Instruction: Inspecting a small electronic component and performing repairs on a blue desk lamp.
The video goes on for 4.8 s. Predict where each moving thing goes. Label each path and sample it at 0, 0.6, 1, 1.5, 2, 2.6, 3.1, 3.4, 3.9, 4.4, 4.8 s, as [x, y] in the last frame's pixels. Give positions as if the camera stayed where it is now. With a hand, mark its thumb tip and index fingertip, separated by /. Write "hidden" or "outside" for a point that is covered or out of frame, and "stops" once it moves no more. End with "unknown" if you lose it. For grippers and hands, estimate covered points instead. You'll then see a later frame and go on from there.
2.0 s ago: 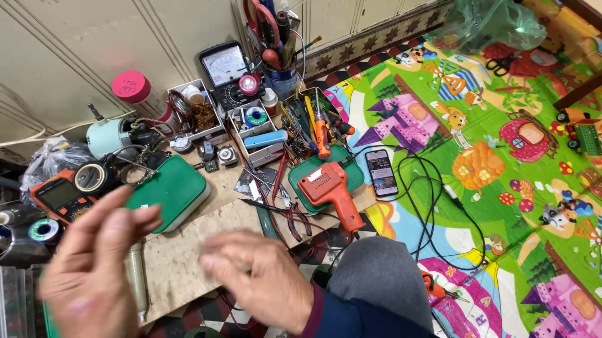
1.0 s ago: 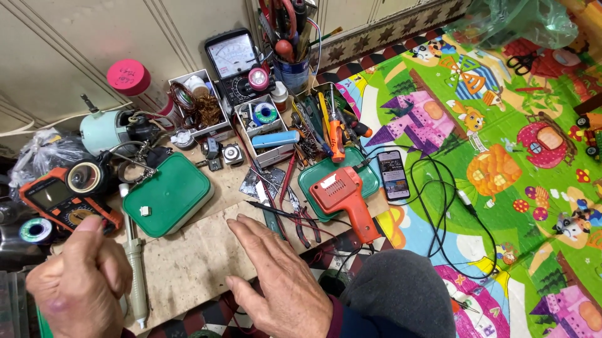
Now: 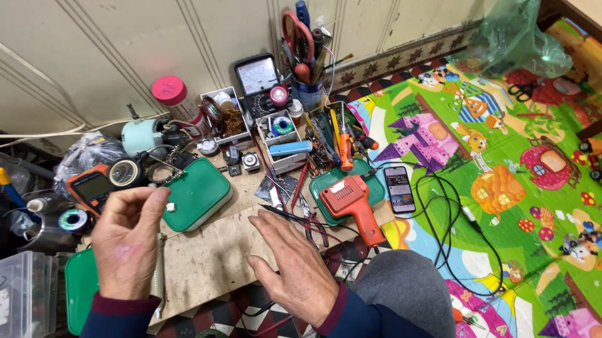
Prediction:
small white electronic component: [170, 207] [170, 207] [170, 207] [170, 207] [170, 207] [170, 207] [170, 207] [170, 207] [158, 206] [79, 203] [80, 223]
left hand: [164, 198]/[156, 196] [94, 197]/[125, 195] [46, 222]/[37, 196] [122, 329]/[124, 320] [112, 315]/[122, 315] [164, 306]/[153, 303] [164, 309]/[155, 303] [168, 228]/[155, 217] [161, 212]/[154, 200] [74, 210]/[77, 191] [62, 239]/[86, 208]
right hand: [254, 262]/[253, 219] [325, 185]/[330, 212] [317, 165]/[310, 161] [313, 167]/[311, 160] [313, 165]/[316, 153] [313, 177]/[312, 184] [314, 172]/[319, 189] [294, 184]/[299, 191] [280, 178]/[284, 185] [257, 169]/[259, 152] [292, 213]/[293, 204]

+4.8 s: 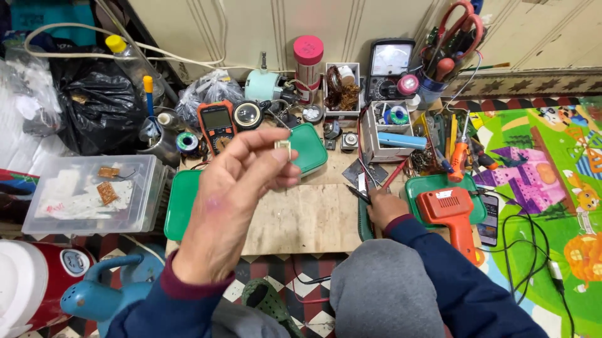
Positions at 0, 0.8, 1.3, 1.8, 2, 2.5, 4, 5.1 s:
small white electronic component: [282, 147] [287, 146] [306, 152] hidden hidden hidden hidden [339, 129]
red multimeter probe: [395, 173] [392, 170] [391, 168] [440, 146] [442, 155] [477, 161] [431, 165] hidden
black multimeter probe: [359, 194] [383, 166] [366, 173] [452, 153] [454, 168] [495, 179] [453, 167] [357, 146]
left hand: [280, 156]/[288, 136] [285, 152]/[292, 137] [306, 156]/[310, 139] [382, 139]/[373, 124] [404, 147]/[410, 131] [438, 145]/[446, 125] [443, 152]/[436, 118] [344, 141]/[334, 91]
right hand: [371, 207]/[376, 199] [384, 178]/[393, 178] [381, 185]/[398, 169] [433, 162]/[415, 183] [433, 172]/[414, 174] [476, 179]/[457, 170] [433, 174]/[418, 166] [350, 121]/[346, 135]

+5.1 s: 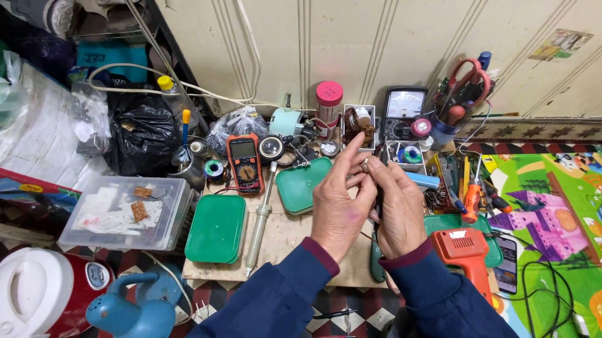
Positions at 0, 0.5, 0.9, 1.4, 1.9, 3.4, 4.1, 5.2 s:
small white electronic component: [365, 166] [378, 172] [369, 168] [371, 169] [374, 173] [365, 180] stops
red multimeter probe: hidden [360, 220] [342, 196] [329, 207] [340, 183] [340, 195] stops
black multimeter probe: [381, 183] [386, 195] [383, 187] [387, 191] [396, 184] [397, 178] stops
left hand: [369, 178]/[362, 132] [366, 176]/[361, 166] [335, 155]/[331, 150] [339, 172]/[341, 172] [342, 182]/[349, 168] [352, 195]/[359, 186] stops
right hand: [375, 160]/[370, 171] [394, 163]/[387, 172] [382, 163]/[376, 169] [383, 164]/[379, 170] [385, 164]/[383, 174] [373, 174]/[376, 178] stops

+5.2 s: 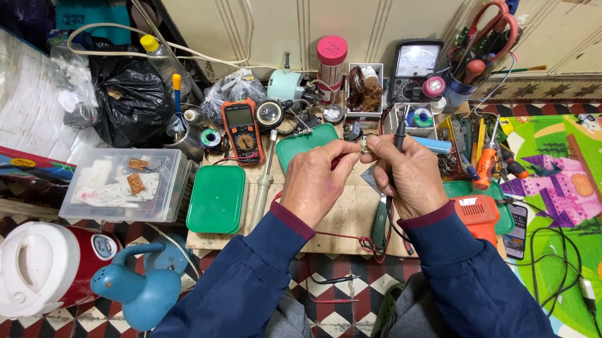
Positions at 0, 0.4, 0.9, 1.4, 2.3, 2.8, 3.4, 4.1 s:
small white electronic component: [364, 145] [363, 145] [361, 154] [349, 147] [354, 162] [357, 166] [352, 175] [352, 175]
red multimeter probe: [336, 161] [337, 161] [341, 161] [325, 157] [327, 167] [325, 172] [319, 176] hidden
black multimeter probe: [399, 140] [397, 141] [392, 143] [374, 141] [366, 167] [366, 174] stops
left hand: [351, 159]/[357, 150] [350, 160]/[357, 153] [358, 164]/[357, 150] [344, 156]/[342, 144] [346, 168]/[345, 157] [347, 175]/[346, 161] [339, 179]/[345, 168] [341, 179]/[350, 159]
right hand: [374, 137]/[377, 144] [371, 138]/[376, 148] [368, 141]/[372, 154] [384, 145]/[374, 134] [375, 171]/[364, 153] [374, 176]/[362, 160] [372, 182]/[359, 166] [372, 186]/[358, 172]

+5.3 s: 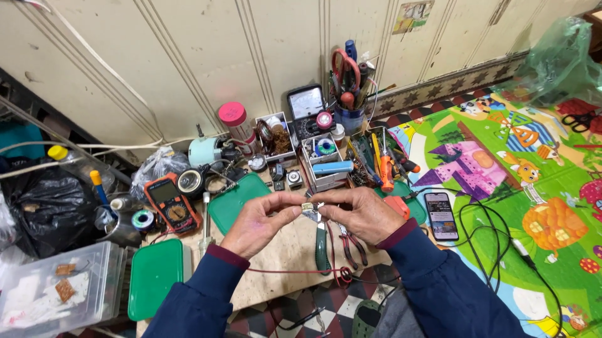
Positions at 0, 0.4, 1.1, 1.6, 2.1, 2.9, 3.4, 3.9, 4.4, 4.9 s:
small white electronic component: [308, 207] [299, 210] [293, 215] [292, 216] [292, 215] [290, 216] [289, 216] [288, 215] [262, 168] [257, 183]
red multimeter probe: hidden hidden hidden hidden hidden hidden hidden hidden [282, 209] [308, 204]
black multimeter probe: [321, 206] [312, 209] [304, 214] [303, 214] [304, 214] [304, 214] [301, 215] [300, 214] [315, 205] [325, 200]
left hand: [297, 211]/[302, 198] [292, 216]/[296, 195] [284, 219]/[293, 196] [284, 222]/[294, 200] [284, 221]/[293, 199] [283, 222]/[287, 201] [282, 221]/[288, 203] [293, 224]/[292, 205] [259, 169]/[263, 167] [260, 185]/[255, 181]
right hand: [323, 213]/[311, 199] [318, 216]/[305, 204] [310, 220]/[298, 208] [309, 221]/[297, 210] [310, 218]/[300, 205] [308, 219]/[297, 207] [308, 218]/[296, 206] [307, 217]/[295, 205] [275, 232]/[276, 213] [325, 212]/[323, 195]

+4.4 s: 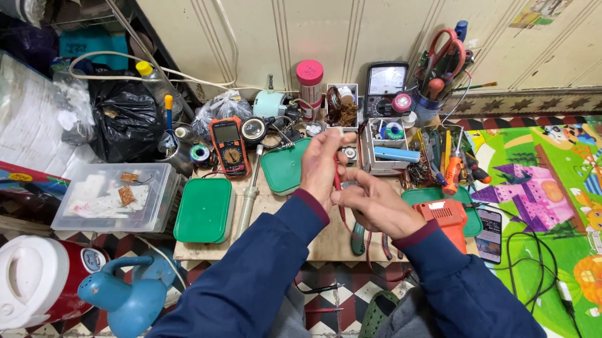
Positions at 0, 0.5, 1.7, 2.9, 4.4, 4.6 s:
small white electronic component: [337, 131] [321, 147] [298, 163] [290, 159] stops
red multimeter probe: [338, 178] [355, 183] stops
black multimeter probe: [368, 184] [373, 183] [368, 200] stops
blue desk lamp: [129, 294] [129, 294] [129, 294] [129, 294] [125, 220] [165, 187]
left hand: [335, 132]/[336, 132] [323, 150]/[317, 145] [295, 163]/[294, 165] [98, 295]/[110, 286] [79, 224]/[100, 212] [126, 202]/[141, 194]
right hand: [335, 198]/[336, 180] [371, 195]/[371, 178] [367, 185]/[366, 175] [357, 196]/[354, 182] [305, 218]/[305, 208] [255, 192]/[267, 148]

